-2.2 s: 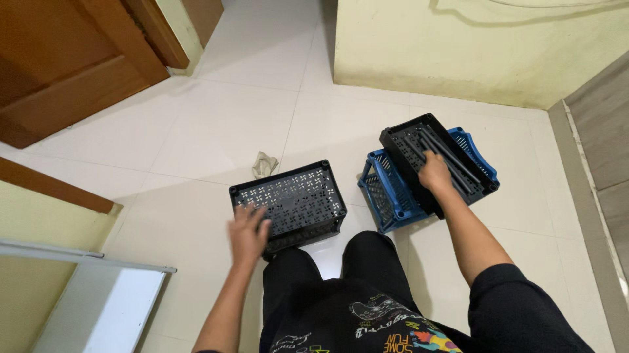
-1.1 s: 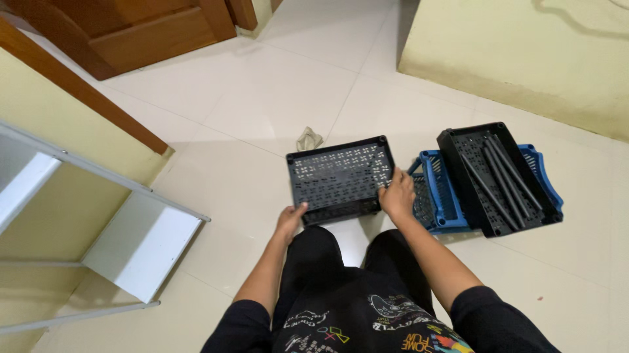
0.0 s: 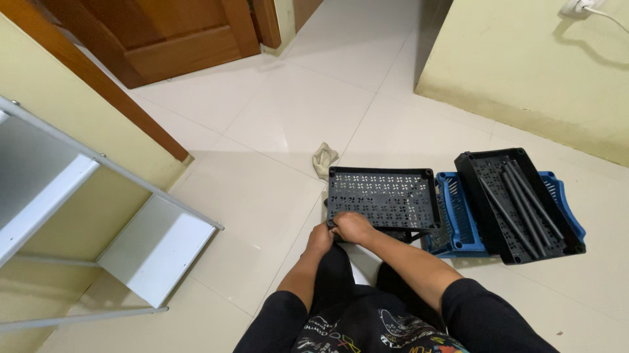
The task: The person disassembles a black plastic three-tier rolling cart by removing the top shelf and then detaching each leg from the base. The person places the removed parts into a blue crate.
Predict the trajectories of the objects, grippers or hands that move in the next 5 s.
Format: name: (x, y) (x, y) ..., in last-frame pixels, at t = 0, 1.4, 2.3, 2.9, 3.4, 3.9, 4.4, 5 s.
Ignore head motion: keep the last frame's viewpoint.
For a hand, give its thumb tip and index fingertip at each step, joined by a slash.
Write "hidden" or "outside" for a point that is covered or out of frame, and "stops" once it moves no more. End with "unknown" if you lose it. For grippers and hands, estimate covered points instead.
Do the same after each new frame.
black perforated shelf tray: (382, 199) (383, 194) (374, 164) (406, 164) (410, 169) (382, 163) (383, 164) (385, 143)
black wheeled cart base: (381, 231) (379, 228) (363, 215) (361, 230) (379, 243) (361, 253) (368, 257) (367, 229)
left hand: (332, 230)/(331, 224) (354, 228)/(354, 217) (349, 214)/(348, 209) (379, 183)/(380, 180) (381, 182)/(381, 185) (389, 180)/(394, 186) (385, 166)/(389, 173) (385, 162)/(381, 164)
right hand: (334, 231)/(340, 225) (335, 222)/(338, 216) (366, 217)/(352, 196) (375, 172)/(382, 166) (376, 165)/(382, 167) (389, 158)/(390, 152) (385, 149)/(384, 150) (380, 137)/(380, 134)

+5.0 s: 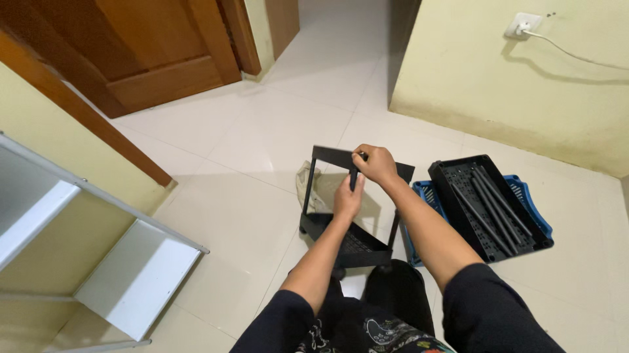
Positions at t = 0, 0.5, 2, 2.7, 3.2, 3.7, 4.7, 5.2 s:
black perforated shelf tray: (360, 162) (360, 167) (361, 165) (368, 167) (364, 172) (377, 183) (378, 171) (374, 172)
black wheeled cart base: (349, 243) (333, 244) (329, 245) (348, 243) (343, 236) (362, 263) (353, 243) (337, 244)
left hand: (361, 178)/(358, 181) (339, 175)/(343, 179) (372, 190)/(368, 198) (328, 183)/(318, 171) (388, 212)/(390, 216) (370, 196)/(373, 203) (348, 180)/(350, 182) (382, 203)/(386, 210)
right hand: (354, 156)/(355, 154) (372, 177)/(384, 180) (355, 153)/(361, 160) (372, 182)/(383, 181) (354, 181)/(358, 178) (363, 177)/(369, 181) (383, 186)/(394, 188) (356, 183)/(370, 188)

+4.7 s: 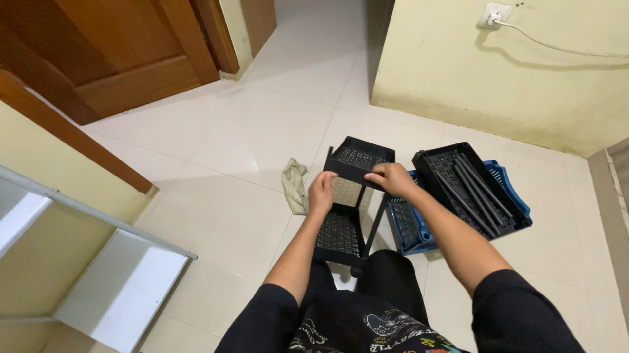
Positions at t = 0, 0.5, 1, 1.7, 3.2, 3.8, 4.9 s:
black perforated shelf tray: (361, 163) (358, 163) (347, 153) (450, 163) (459, 172) (471, 183) (471, 183)
black wheeled cart base: (339, 235) (324, 238) (325, 237) (332, 223) (323, 216) (318, 218) (318, 195)
black cart leg tube: hidden hidden (376, 208) (389, 219) (365, 219) (359, 221) (363, 198)
black cart leg tube: hidden (331, 193) (340, 187) (371, 180) (360, 178) (358, 181) (392, 169)
left hand: (332, 173)/(334, 174) (366, 194)/(370, 200) (355, 195)/(357, 203) (328, 212)/(321, 214) (285, 222)/(282, 218) (273, 214)/(268, 210) (333, 223)/(317, 217)
right hand: (366, 177)/(377, 179) (339, 175)/(353, 179) (337, 158)/(350, 160) (435, 206)/(452, 209) (452, 208)/(457, 197) (353, 218)/(356, 215) (347, 205)/(345, 222)

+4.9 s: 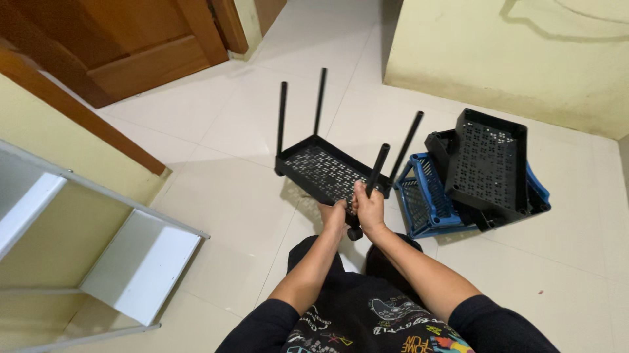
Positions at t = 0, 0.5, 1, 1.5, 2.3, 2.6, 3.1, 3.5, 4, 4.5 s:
black wheeled cart base: (329, 174) (334, 155) (338, 159) (342, 166) (355, 169) (368, 180) (352, 189) (342, 192) (347, 195) (351, 192)
black cart leg tube: (374, 176) (377, 170) (383, 181) (387, 166) (372, 177) (358, 170) (376, 167) (438, 165) (495, 163) (527, 204)
black cart leg tube: (406, 147) (420, 125) (429, 143) (428, 143) (434, 140) (434, 143) (426, 156) (405, 163) (412, 174) (409, 165)
left hand: (344, 202)/(328, 196) (345, 187)/(332, 177) (348, 193)/(311, 181) (349, 187)/(313, 176) (353, 190)/(324, 182) (355, 190)/(349, 178) (348, 203)/(329, 188) (335, 208)/(317, 195) (337, 212)/(321, 197) (330, 206)/(324, 190)
right hand: (358, 184)/(356, 200) (355, 181)/(353, 186) (359, 186)/(365, 203) (370, 157)/(364, 171) (362, 170)/(358, 186) (354, 168)/(352, 168) (382, 153)/(360, 151) (427, 188)/(441, 161) (481, 181)/(492, 162) (392, 189)/(389, 181)

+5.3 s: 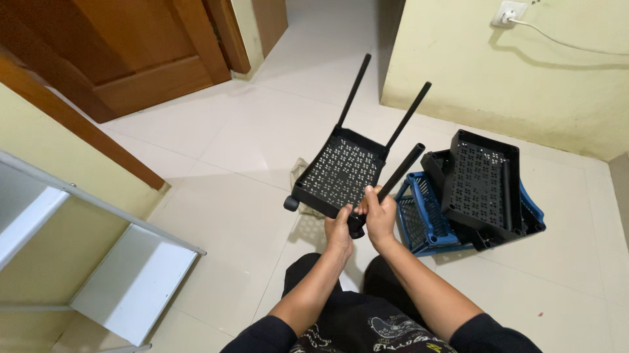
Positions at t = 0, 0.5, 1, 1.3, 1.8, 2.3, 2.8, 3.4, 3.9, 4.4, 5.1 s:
black wheeled cart base: (340, 175) (333, 174) (334, 165) (333, 171) (365, 176) (339, 174) (342, 204) (335, 192) (316, 181) (307, 186) (303, 180)
black cart leg tube: (397, 176) (404, 183) (400, 159) (393, 154) (366, 147) (360, 132) (368, 146) (361, 145) (355, 174) (343, 222) (333, 178)
left hand: (350, 205)/(348, 201) (349, 209)/(347, 207) (347, 192)/(345, 188) (343, 192)/(313, 189) (340, 188)/(331, 187) (334, 177)/(293, 178) (353, 197)/(338, 179) (348, 197)/(333, 176) (309, 184)/(268, 183) (303, 175)/(301, 149) (307, 158)/(311, 140)
right hand: (369, 186)/(368, 201) (390, 179)/(386, 202) (382, 165)/(379, 175) (376, 161)/(370, 180) (358, 163)/(353, 175) (352, 140)/(353, 160) (361, 140)/(357, 156) (355, 137)/(354, 155) (326, 170)/(320, 176) (314, 185)/(313, 193) (323, 175)/(332, 172)

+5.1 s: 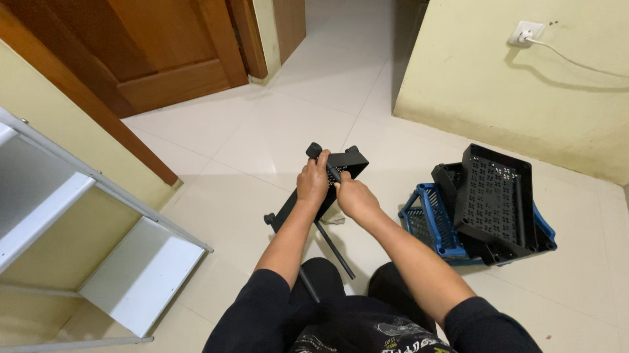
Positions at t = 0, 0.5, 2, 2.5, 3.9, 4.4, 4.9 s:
black wheeled cart base: (316, 188) (325, 184) (326, 187) (329, 193) (324, 192) (322, 178) (327, 181)
black cart leg tube: (346, 188) (364, 223) (357, 226) (351, 197) (479, 183) stops
left hand: (321, 167)/(326, 150) (330, 171)/(334, 153) (332, 177)/(333, 160) (318, 172)/(322, 153) (280, 185)/(270, 174) (274, 177)/(252, 172) (308, 198)/(320, 190)
right hand: (337, 185)/(346, 183) (341, 171)/(334, 182) (339, 181)/(334, 193) (338, 190)/(348, 188) (410, 209)/(416, 199) (383, 212)/(381, 216) (360, 202)/(362, 196)

